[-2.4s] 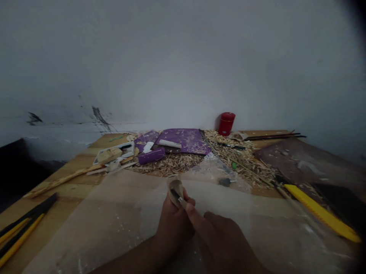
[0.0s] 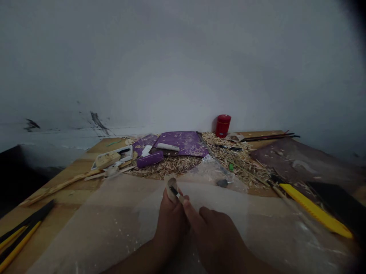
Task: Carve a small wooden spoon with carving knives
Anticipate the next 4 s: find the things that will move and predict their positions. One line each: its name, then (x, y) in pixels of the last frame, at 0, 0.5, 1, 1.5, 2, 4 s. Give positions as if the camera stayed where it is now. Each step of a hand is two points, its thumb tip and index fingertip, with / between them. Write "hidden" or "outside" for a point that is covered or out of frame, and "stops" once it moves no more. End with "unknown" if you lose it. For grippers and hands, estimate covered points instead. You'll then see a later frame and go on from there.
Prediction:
wooden-handled carving knife: (182, 199) (184, 195) (190, 201) (188, 206) stops
right hand: (195, 222)/(184, 203) (197, 210)/(184, 195) (209, 222)/(191, 201) (211, 230)/(192, 210) (203, 233)/(189, 212) (209, 231)/(193, 212)

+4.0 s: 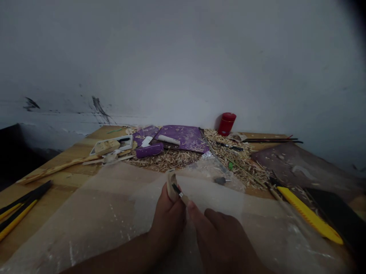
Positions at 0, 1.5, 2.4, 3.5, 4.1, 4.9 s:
wooden-handled carving knife: (185, 199) (184, 200) (184, 194) (189, 201) (193, 202) (192, 205)
left hand: (189, 194)/(182, 189) (187, 203)/(178, 194) (182, 184)/(178, 200) (192, 193)/(182, 198) (190, 203)/(183, 199) (197, 201)/(185, 201)
right hand: (204, 226)/(189, 206) (201, 227)/(188, 205) (197, 213)/(186, 194) (204, 223)/(190, 205) (209, 219)/(191, 205) (212, 223)/(195, 215)

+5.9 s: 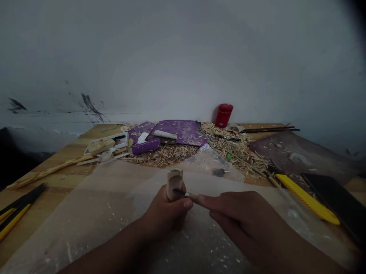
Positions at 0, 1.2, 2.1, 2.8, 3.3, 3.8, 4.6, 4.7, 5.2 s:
small wooden spoon: (174, 186) (170, 183) (174, 186) (168, 180) (167, 177) (168, 181) stops
wooden-handled carving knife: (194, 198) (182, 194) (193, 202) (180, 192) (188, 187) (186, 195) (181, 190) (186, 186) (187, 193)
left hand: (191, 200)/(183, 197) (183, 180)/(181, 200) (193, 194)/(183, 198) (179, 177)/(178, 197) (185, 183)/(176, 191) (184, 182)/(179, 191) (181, 177)/(181, 195) (187, 183)/(183, 194) (184, 184)/(178, 189)
right hand: (214, 213)/(193, 204) (192, 212)/(182, 196) (210, 217)/(190, 207) (191, 214)/(178, 195) (205, 206)/(188, 189) (206, 217)/(188, 197) (195, 205)/(182, 190) (199, 202)/(186, 188) (207, 219)/(189, 197)

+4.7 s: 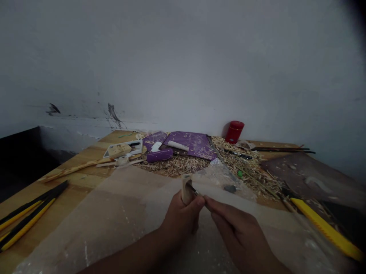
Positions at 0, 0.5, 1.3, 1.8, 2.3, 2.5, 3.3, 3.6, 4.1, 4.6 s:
small wooden spoon: (186, 190) (185, 190) (182, 190) (179, 189) (184, 190) (186, 191) (183, 192) (181, 189) (180, 189) (184, 190)
wooden-handled carving knife: (202, 198) (202, 205) (196, 206) (192, 201) (206, 201) (207, 207) (199, 205) (196, 203) (194, 201) (202, 204)
left hand: (203, 195)/(197, 206) (199, 196)/(192, 201) (198, 191)/(193, 205) (194, 188)/(193, 208) (199, 194)/(194, 206) (201, 201)/(195, 205) (197, 192)/(194, 207) (195, 190)/(192, 207) (193, 187)/(192, 209) (202, 198)/(195, 203)
right hand: (214, 216)/(202, 200) (222, 234)/(204, 209) (208, 233)/(198, 210) (207, 231)/(194, 207) (221, 223)/(207, 203) (225, 226)/(207, 209) (215, 229)/(203, 208) (209, 228)/(198, 206) (208, 228)/(197, 206) (213, 222)/(199, 205)

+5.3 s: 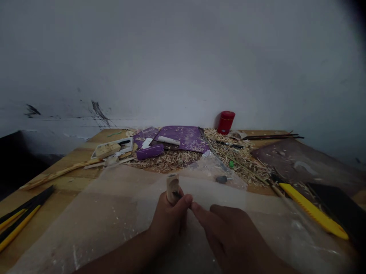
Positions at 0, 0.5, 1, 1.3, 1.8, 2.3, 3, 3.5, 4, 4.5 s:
small wooden spoon: (172, 190) (168, 189) (165, 170) (166, 169) (172, 180) (154, 157) (202, 232) (164, 210) (185, 174) (180, 179)
wooden-handled carving knife: (189, 205) (184, 201) (207, 180) (200, 186) (208, 180) (220, 175) (231, 175) (226, 177) (219, 181) (200, 186)
left hand: (191, 192)/(183, 203) (185, 188)/(181, 201) (171, 172)/(169, 173) (172, 172)/(170, 175) (182, 193)/(178, 201) (168, 153)/(170, 153) (216, 233)/(210, 237) (171, 206)/(165, 212) (200, 186)/(197, 180) (194, 188)/(190, 187)
right hand: (208, 223)/(191, 206) (192, 220)/(180, 206) (206, 186)/(204, 185) (199, 189)/(198, 189) (205, 182)/(203, 178) (209, 182)/(204, 178) (223, 173)/(217, 168) (217, 178)/(211, 173) (213, 185)/(207, 172) (206, 194)/(198, 180)

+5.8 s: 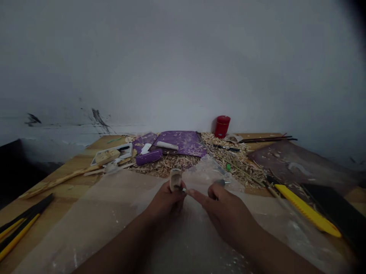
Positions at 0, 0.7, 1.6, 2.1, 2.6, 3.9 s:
small wooden spoon: (175, 183) (177, 191) (178, 194) (169, 194) (169, 190) (164, 191)
wooden-handled carving knife: (189, 193) (190, 201) (194, 204) (185, 211) (184, 204) (178, 208)
left hand: (187, 193)/(184, 190) (187, 203)/(182, 198) (194, 208)/(187, 200) (186, 193)/(181, 205) (184, 191)/(182, 203) (179, 190)/(177, 203)
right hand: (207, 204)/(189, 190) (208, 218)/(190, 200) (215, 219)/(193, 206) (205, 234)/(187, 211) (200, 225)/(183, 207) (192, 234)/(178, 212)

